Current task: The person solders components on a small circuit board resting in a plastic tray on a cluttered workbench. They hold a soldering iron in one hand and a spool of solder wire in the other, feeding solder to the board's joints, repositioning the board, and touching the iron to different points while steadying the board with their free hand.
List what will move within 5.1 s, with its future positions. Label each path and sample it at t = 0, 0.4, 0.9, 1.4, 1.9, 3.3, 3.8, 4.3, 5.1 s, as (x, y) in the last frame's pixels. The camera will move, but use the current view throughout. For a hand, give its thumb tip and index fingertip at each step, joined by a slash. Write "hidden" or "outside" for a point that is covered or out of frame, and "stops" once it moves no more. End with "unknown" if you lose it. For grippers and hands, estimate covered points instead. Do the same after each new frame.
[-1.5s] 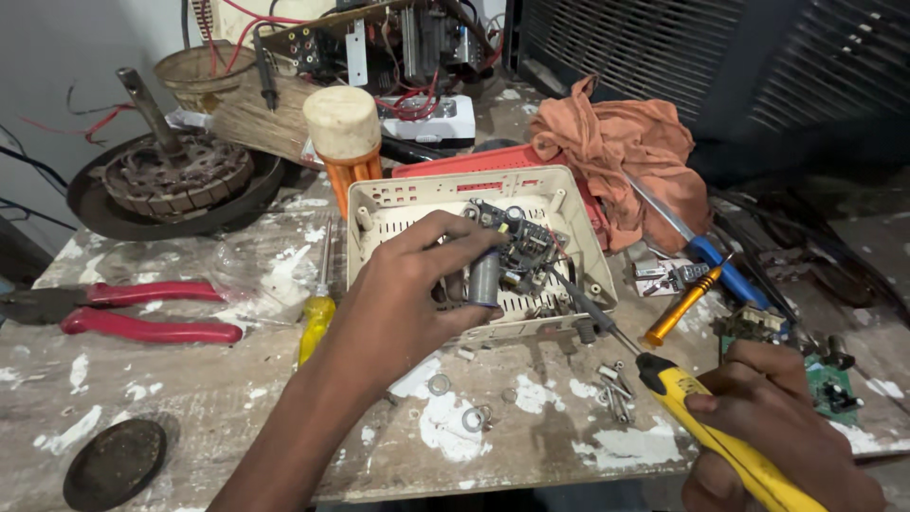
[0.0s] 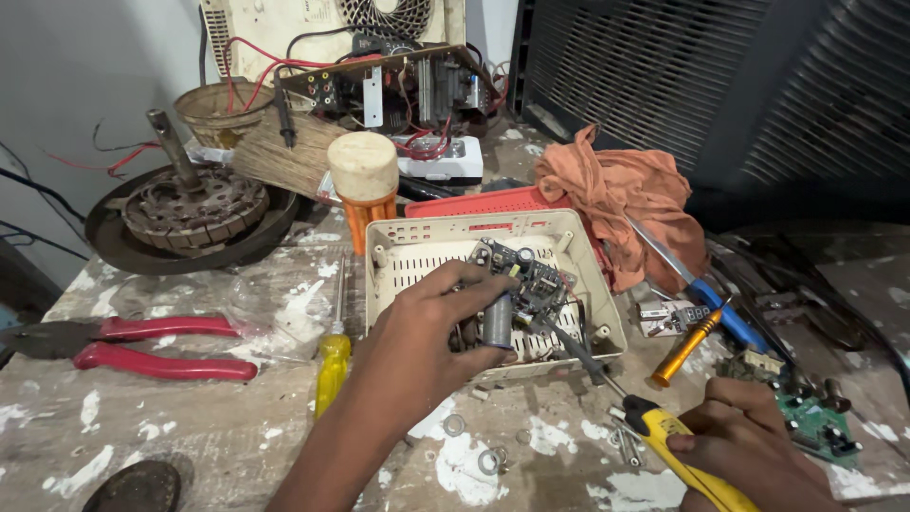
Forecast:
yellow soldering iron: (671, 438) (672, 437) (666, 437) (668, 436) (672, 431) (687, 292) (655, 249) (680, 258) (621, 256)
solder wire spool with blue ends: (498, 317) (499, 316) (495, 314) (494, 314) (491, 311) (490, 293) (485, 284) (483, 282) (510, 260)
left hand: (503, 361)/(513, 281) (507, 361)/(514, 281) (506, 360)/(512, 277) (504, 358)/(511, 278) (502, 354)/(508, 275) (507, 334)/(500, 253) (504, 327)/(484, 241) (500, 320)/(491, 240) (538, 298)/(489, 229)
right hand: (680, 487)/(675, 441) (681, 483)/(670, 438) (661, 473)/(662, 436) (659, 472)/(663, 433) (671, 455)/(677, 441) (699, 321)/(726, 290) (640, 284)/(665, 262) (677, 288)/(711, 270) (572, 307)/(614, 272)

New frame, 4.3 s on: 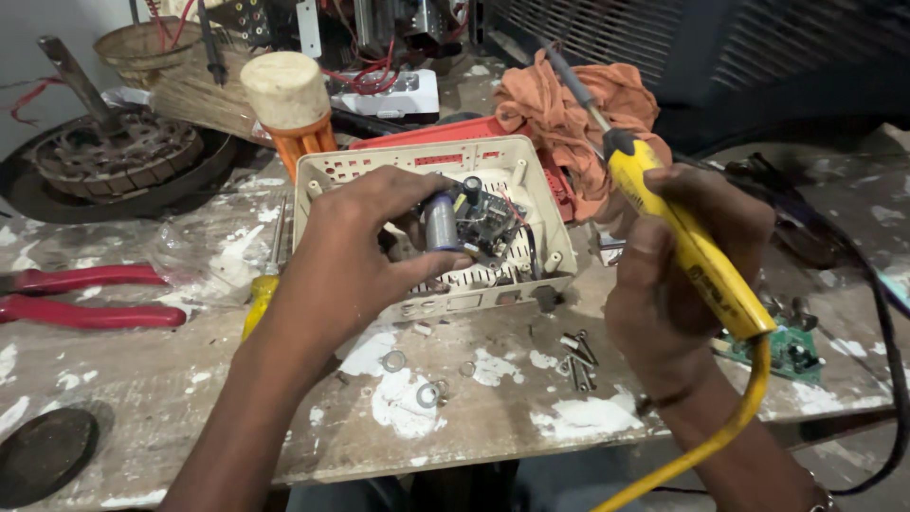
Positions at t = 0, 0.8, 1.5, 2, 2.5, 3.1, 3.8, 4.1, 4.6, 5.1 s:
yellow soldering iron: (644, 182) (583, 186) (585, 176) (621, 168) (666, 156) (661, 154) stops
solder wire spool with blue ends: (442, 225) (467, 199) (519, 208) (548, 197) (583, 184) (577, 184) stops
left hand: (462, 264)/(449, 180) (494, 234)/(447, 168) (531, 250)/(508, 170) (466, 223)/(470, 197) (504, 225)/(514, 161) (487, 234)/(504, 157) (487, 232)/(502, 158) (490, 232)/(499, 157) (466, 235)/(470, 161) (472, 250)/(487, 177)
right hand: (641, 214)/(677, 193) (534, 244)/(574, 203) (523, 263)/(577, 199) (542, 239)/(615, 188) (574, 222)/(652, 180) (568, 224)/(654, 175) (562, 224)/(641, 178) stops

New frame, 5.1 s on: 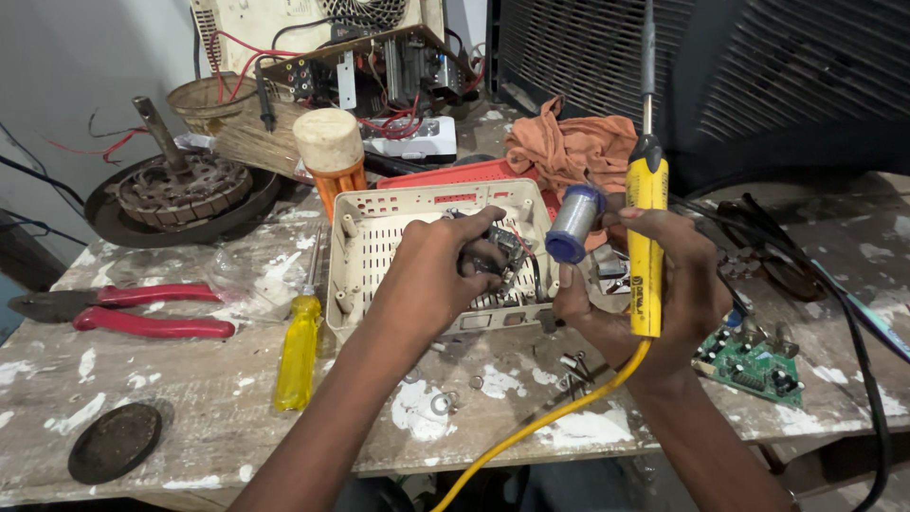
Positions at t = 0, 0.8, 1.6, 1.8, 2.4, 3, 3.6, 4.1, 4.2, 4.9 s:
left hand: (485, 277)/(500, 211) (483, 275)/(501, 216) (480, 275)/(492, 219) (477, 280)/(490, 223) (485, 275)/(510, 220) (499, 277)/(520, 224) (498, 278)/(509, 256) (501, 278)/(492, 255) stops

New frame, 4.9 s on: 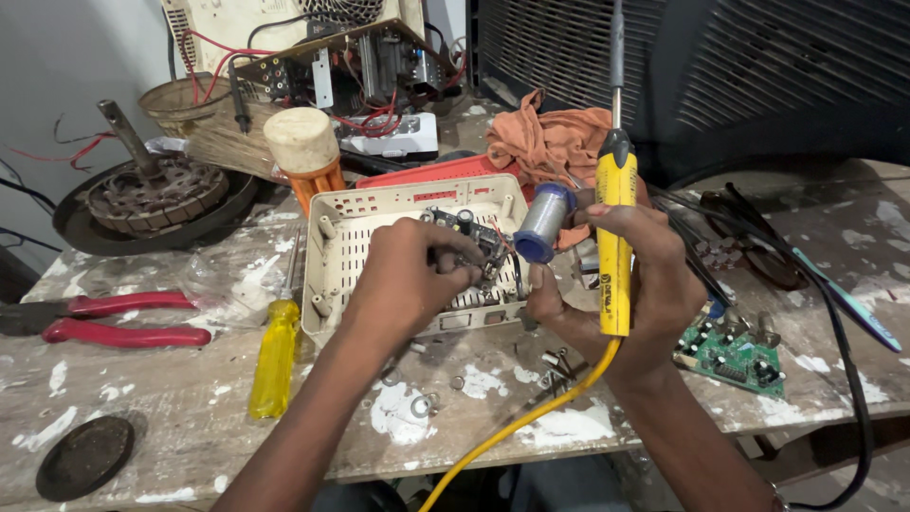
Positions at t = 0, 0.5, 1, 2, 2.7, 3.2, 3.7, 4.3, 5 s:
small dark circuit board: (472, 238) (464, 246) (483, 253) (481, 253) (469, 239) stops
left hand: (473, 278)/(479, 254) (483, 273)/(478, 216) (490, 267)/(508, 249) (494, 266)/(510, 247) (481, 264)/(506, 246) (476, 290)/(500, 266) (479, 279)/(496, 246) (489, 276)/(491, 256) (478, 284)/(490, 259)
right hand: (541, 262)/(606, 214) (544, 253)/(611, 209) (553, 250)/(621, 208) (547, 252)/(616, 209) (549, 252)/(615, 209) (552, 252)/(625, 207) (551, 256)/(622, 210) (548, 253)/(616, 212) (548, 255)/(613, 213)

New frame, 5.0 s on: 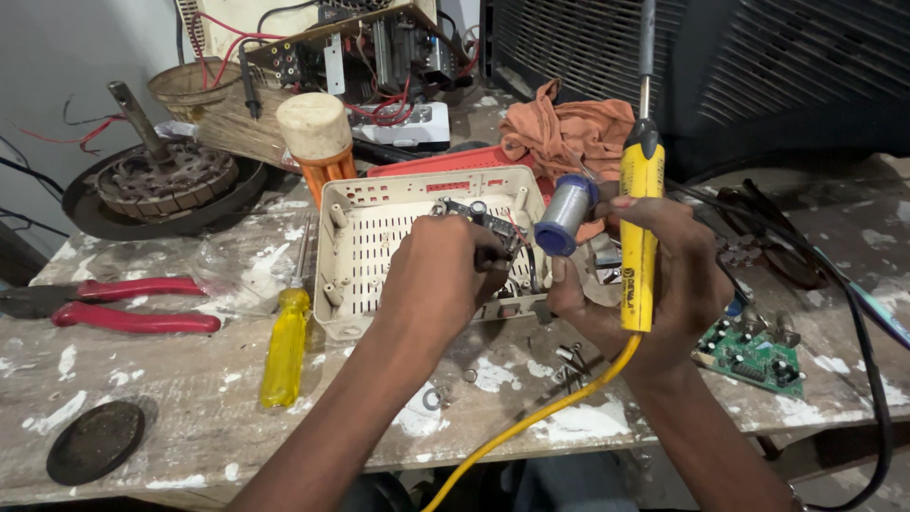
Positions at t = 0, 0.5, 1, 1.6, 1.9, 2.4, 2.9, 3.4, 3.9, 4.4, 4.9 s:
yellow soldering iron: (641, 181) (641, 180) (643, 181) (642, 182) (641, 181) (638, 183) (624, 195) (620, 197) (637, 262) (665, 355) (663, 368)
solder wire spool with blue ends: (564, 213) (565, 214) (564, 215) (564, 215) (563, 215) (561, 218) (549, 234) (503, 247) (456, 258) (466, 258) (468, 258)
left hand: (487, 278)/(500, 253) (490, 277)/(504, 252) (485, 275)/(492, 252) (488, 275)/(491, 254) (484, 280)/(489, 253) (496, 289)/(495, 197) (525, 291)/(535, 194) (500, 283)/(506, 211) (452, 292)/(463, 224) (454, 284)/(470, 221) (459, 288)/(472, 225)
right hand: (560, 249)/(629, 208) (557, 249)/(631, 207) (559, 250)/(630, 211) (556, 251)/(628, 210) (559, 253)/(628, 212) (556, 259)/(628, 212) (549, 269)/(615, 220) (543, 279)/(609, 227) (634, 303)/(645, 273) (688, 412)/(694, 356) (693, 419)/(686, 364)

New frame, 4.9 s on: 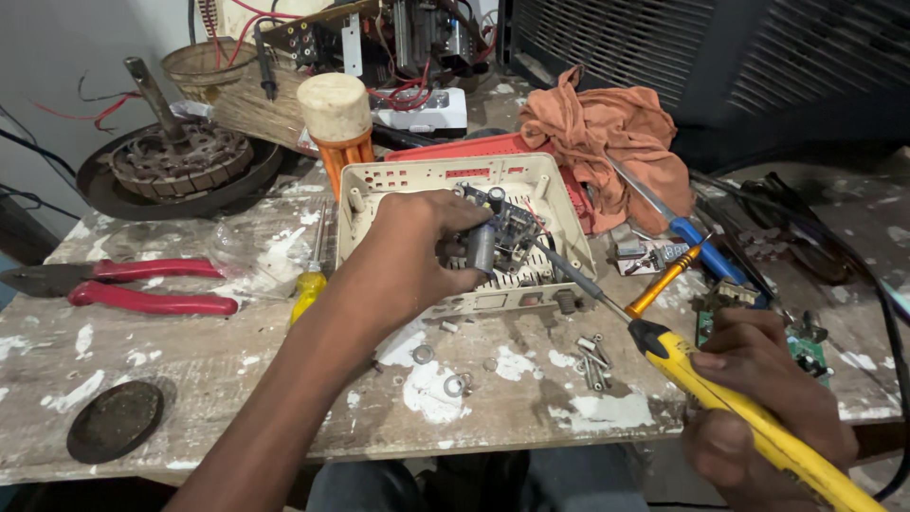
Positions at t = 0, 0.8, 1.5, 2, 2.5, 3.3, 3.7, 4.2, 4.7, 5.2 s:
yellow soldering iron: (681, 361) (676, 362) (647, 369) (636, 369) (631, 372) (647, 370) (643, 372) (650, 370) (648, 375) (642, 376)
right hand: (711, 413)/(704, 358) (695, 410)/(701, 358) (649, 411)/(663, 359) (643, 403)/(652, 361) (633, 399)/(643, 362) (650, 408)/(668, 365) (646, 406)/(655, 366) (654, 403)/(665, 363) (644, 412)/(663, 368) (642, 399)/(654, 364)

